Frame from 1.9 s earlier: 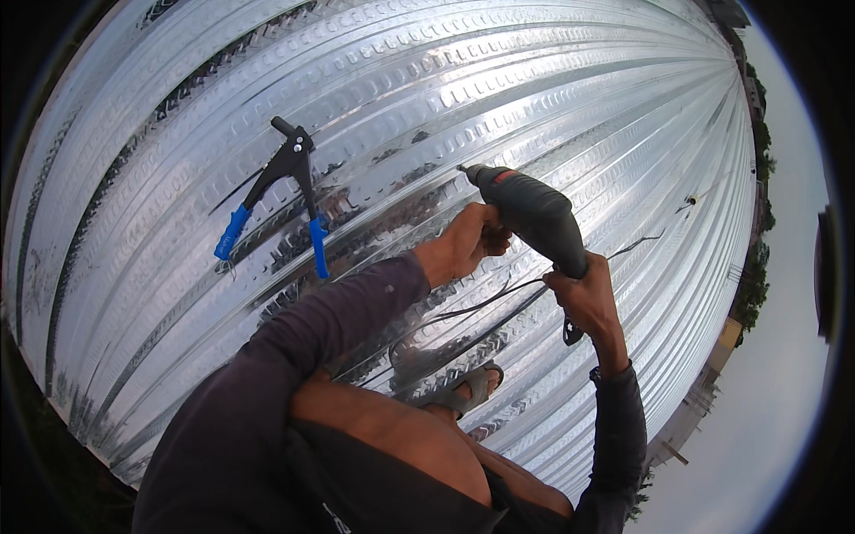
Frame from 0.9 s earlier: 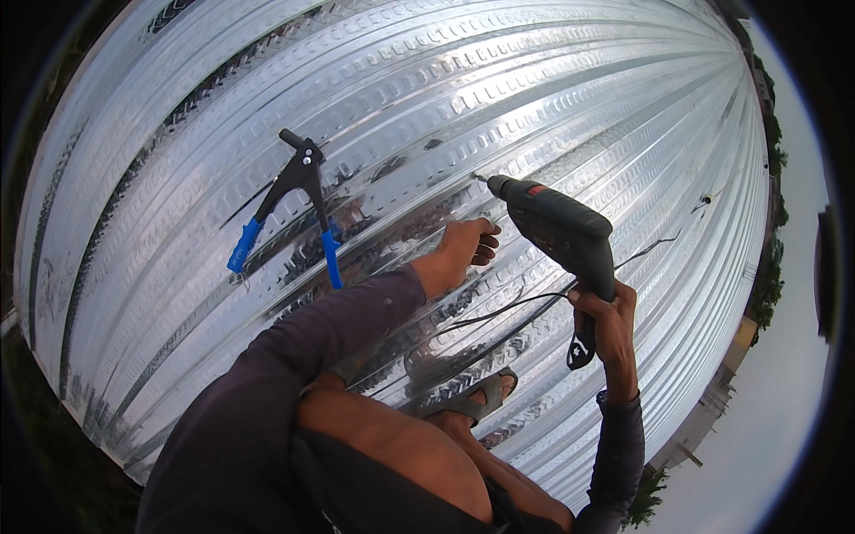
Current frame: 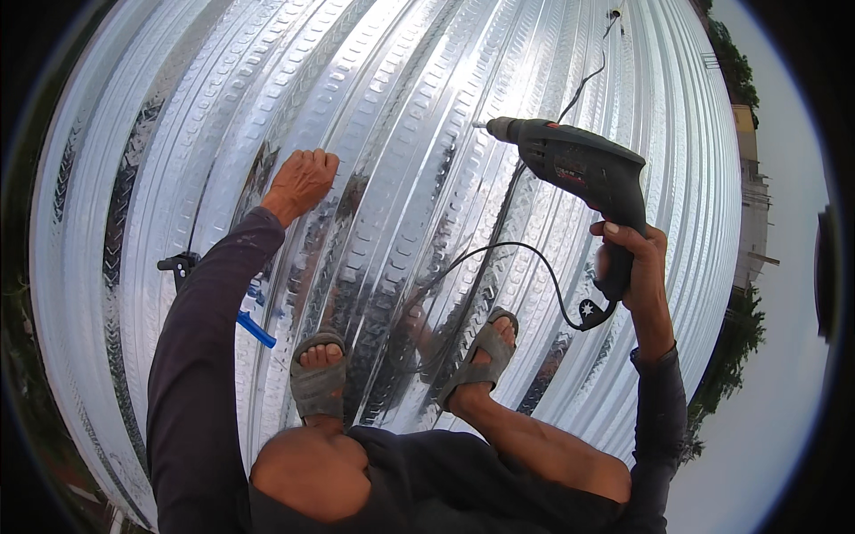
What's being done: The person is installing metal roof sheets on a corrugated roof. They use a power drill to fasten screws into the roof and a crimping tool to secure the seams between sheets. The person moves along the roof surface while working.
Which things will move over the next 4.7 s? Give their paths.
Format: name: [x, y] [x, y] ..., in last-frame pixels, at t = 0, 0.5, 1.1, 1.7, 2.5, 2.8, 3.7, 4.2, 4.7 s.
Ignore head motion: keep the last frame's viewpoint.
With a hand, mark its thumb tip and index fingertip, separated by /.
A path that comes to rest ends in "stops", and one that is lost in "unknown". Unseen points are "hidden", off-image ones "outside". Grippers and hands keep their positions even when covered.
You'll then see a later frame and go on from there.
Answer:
dark corded power drill: [588, 168] [591, 177] [589, 169] [581, 150] [508, 183] [503, 191] stops
left hand: [326, 171]/[322, 169] [323, 170]/[314, 169] [314, 168]/[304, 170] [414, 175]/[401, 175] [222, 276]/[225, 274] [357, 241]/[358, 232] [291, 114]/[289, 108] [494, 181]/[482, 173] [479, 241]/[458, 226]
right hand: [611, 227]/[602, 224] [613, 226]/[603, 228] [615, 222]/[603, 223] [595, 194]/[592, 198] [521, 231]/[531, 202] [512, 261]/[517, 232] [493, 511]/[490, 509] [481, 485]/[478, 486] [503, 483]/[500, 484]

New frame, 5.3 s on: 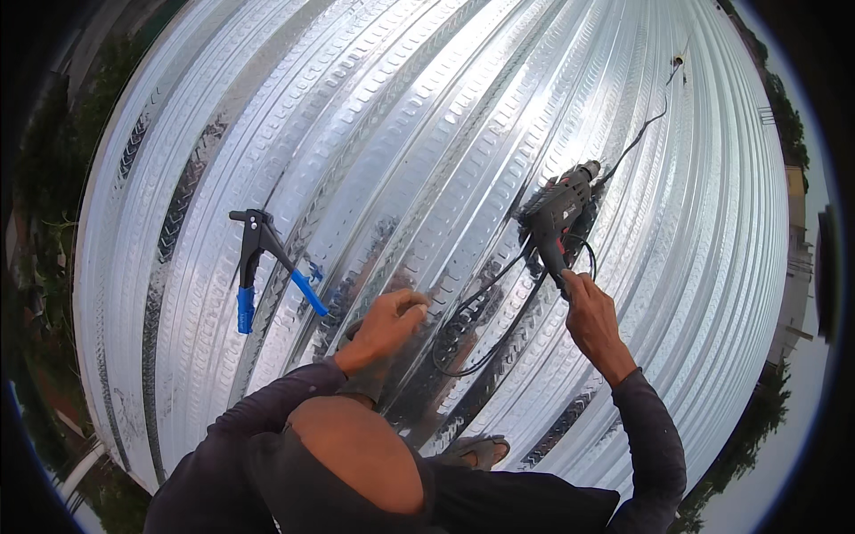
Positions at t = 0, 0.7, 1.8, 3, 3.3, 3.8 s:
blue-handled rivet crimping tool: [259, 247] [259, 247] [259, 247] [443, 187] stops
left hand: [421, 310]/[426, 307] [395, 270]/[402, 270] [299, 273]/[293, 261] [415, 163]/[429, 166] stops
right hand: [571, 292]/[566, 275] [413, 153]/[416, 156] [405, 171]/[414, 158] [453, 187]/[454, 188] [450, 186]/[453, 189] [443, 184]/[456, 185]

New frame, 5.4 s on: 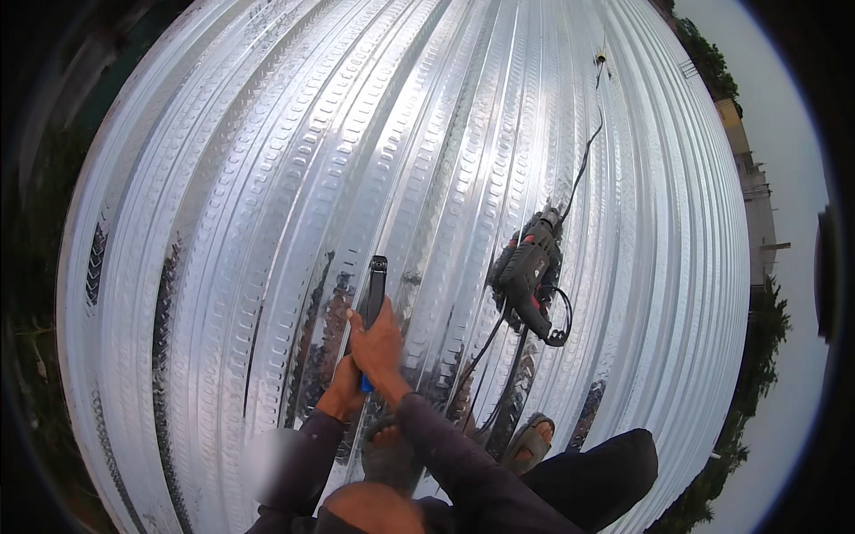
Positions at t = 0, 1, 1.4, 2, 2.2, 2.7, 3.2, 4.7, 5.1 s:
dark corded power drill: [528, 270] [528, 270] [528, 270] [528, 270] [528, 270] [528, 270] [528, 270] [607, 291] [644, 341]
blue-handled rivet crimping tool: [374, 296] [378, 296] [385, 293] [380, 299] [383, 298] [400, 293] [265, 234] [292, 245] [292, 245]
left hand: [364, 346]/[383, 343] [366, 337]/[385, 337] [374, 339]/[391, 338] [370, 354]/[383, 339] [388, 373]/[389, 349] [388, 363]/[383, 346] [262, 287]/[248, 293] [497, 297]/[493, 295] [503, 313]/[502, 302]
right hand: [355, 312]/[390, 296] [349, 318]/[382, 307] [366, 311]/[392, 304] [352, 321]/[382, 305] [355, 323]/[387, 304] [372, 312]/[386, 314] [559, 269]/[568, 259] [611, 359]/[629, 314] [663, 411]/[668, 361]

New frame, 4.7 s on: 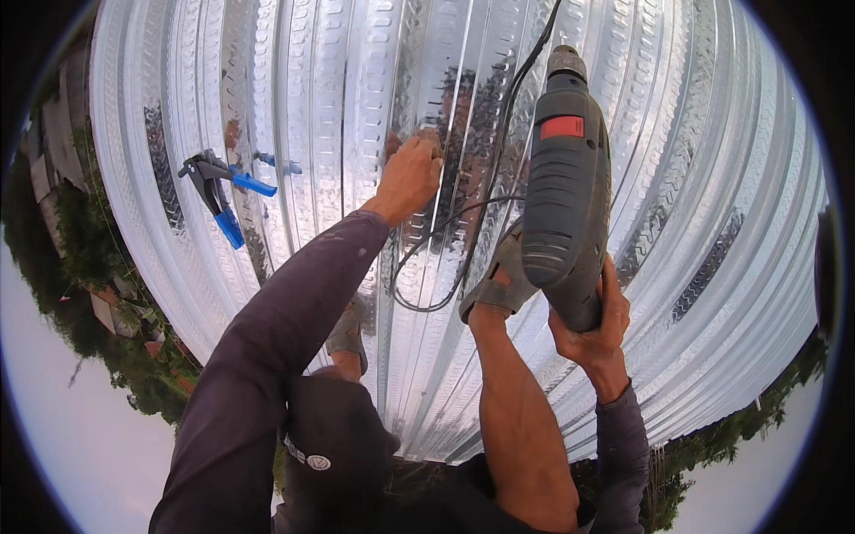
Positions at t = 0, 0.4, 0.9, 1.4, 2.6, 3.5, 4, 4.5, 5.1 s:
dark corded power drill: [566, 194] [609, 308] [588, 468] hidden hidden hidden hidden hidden hidden
left hand: [439, 161]/[435, 159] [460, 178]/[461, 161] [397, 128]/[418, 130] outside unknown
right hand: [555, 304]/[606, 247] [585, 425]/[636, 366] outside unknown

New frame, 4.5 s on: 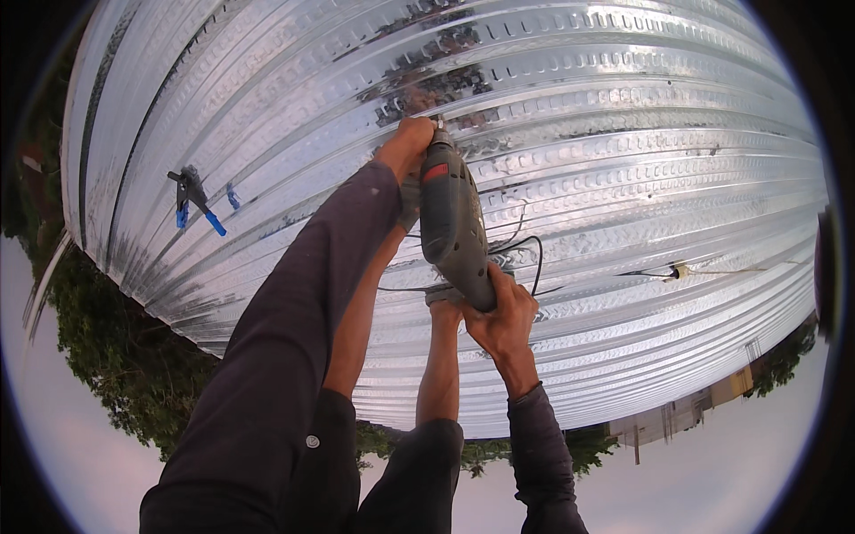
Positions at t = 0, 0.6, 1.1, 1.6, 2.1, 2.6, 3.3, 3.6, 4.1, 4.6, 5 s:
dark corded power drill: [453, 216] [437, 213] [434, 199] [451, 196] [439, 189] [445, 190] [441, 193] [443, 197] [438, 194] [443, 199] [445, 207]
left hand: [435, 123]/[443, 131] [418, 134]/[415, 157] [440, 202]/[426, 204] [455, 195]/[441, 210] [434, 186]/[417, 208] [447, 184]/[432, 206] [436, 187]/[429, 204] [437, 190]/[428, 195] [431, 184]/[426, 190] [433, 190]/[429, 204] [442, 206]/[432, 210]
right hand: [464, 301]/[484, 261] [457, 297]/[472, 256] [448, 284]/[473, 259] [468, 280]/[492, 254] [455, 270]/[476, 226] [453, 269]/[484, 256] [460, 276]/[481, 250] [468, 270]/[497, 217] [446, 272]/[474, 254] [462, 275]/[482, 258] [468, 285]/[481, 260]

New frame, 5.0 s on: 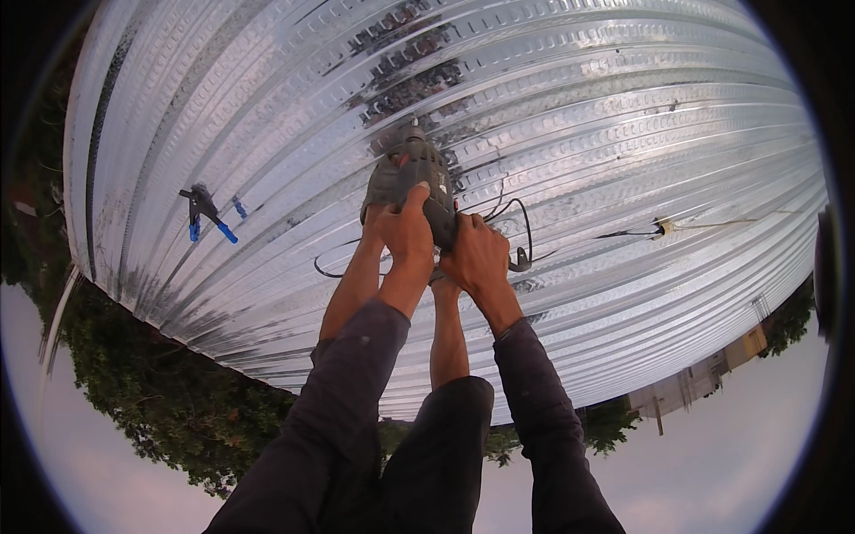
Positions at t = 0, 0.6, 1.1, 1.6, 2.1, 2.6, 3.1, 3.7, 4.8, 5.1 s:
dark corded power drill: [425, 187] [429, 214] [425, 205] [422, 199] [421, 192] [422, 193] [422, 183] [430, 177] [431, 159] [415, 170]
left hand: [421, 186]/[415, 192] [428, 231]/[425, 227] [427, 217]/[421, 213] [419, 203]/[416, 205] [416, 196]/[412, 199] [419, 196]/[415, 198] [413, 184]/[412, 196] [419, 175]/[422, 188] [423, 161]/[409, 173] [408, 161]/[400, 174]
right hand: [453, 250]/[461, 227] [453, 282]/[460, 262] [449, 267]/[458, 229] [447, 261]/[456, 221] [445, 260]/[454, 214] [449, 256]/[457, 215] [446, 251]/[457, 228] [460, 243]/[471, 223] [453, 227]/[461, 218] [430, 234]/[439, 224]

